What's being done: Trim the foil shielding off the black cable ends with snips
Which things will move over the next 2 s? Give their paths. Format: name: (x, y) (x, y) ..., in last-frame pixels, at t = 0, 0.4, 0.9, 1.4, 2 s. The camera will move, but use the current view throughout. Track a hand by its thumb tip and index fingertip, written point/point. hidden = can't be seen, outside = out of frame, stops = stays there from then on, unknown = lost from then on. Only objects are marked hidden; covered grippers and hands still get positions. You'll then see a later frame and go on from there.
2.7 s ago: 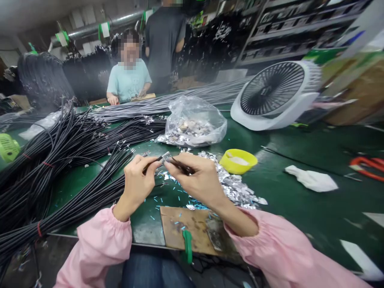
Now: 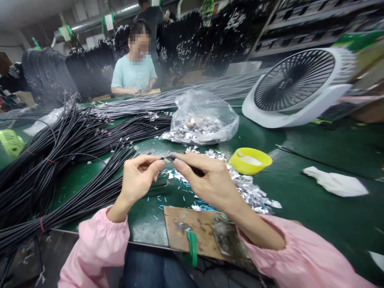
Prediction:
small dark snips: (193, 169) (194, 170) (202, 163) (195, 172) (212, 149)
single black cable: (148, 166) (150, 166) (152, 170) (155, 172) (162, 186)
left hand: (170, 160)/(163, 165) (173, 161)/(164, 166) (172, 166)/(168, 170) (166, 167)/(169, 172) (197, 183)/(181, 196)
right hand: (174, 160)/(165, 160) (173, 161)/(166, 164) (179, 153)/(183, 171) (179, 165)/(174, 169) (181, 153)/(183, 156)

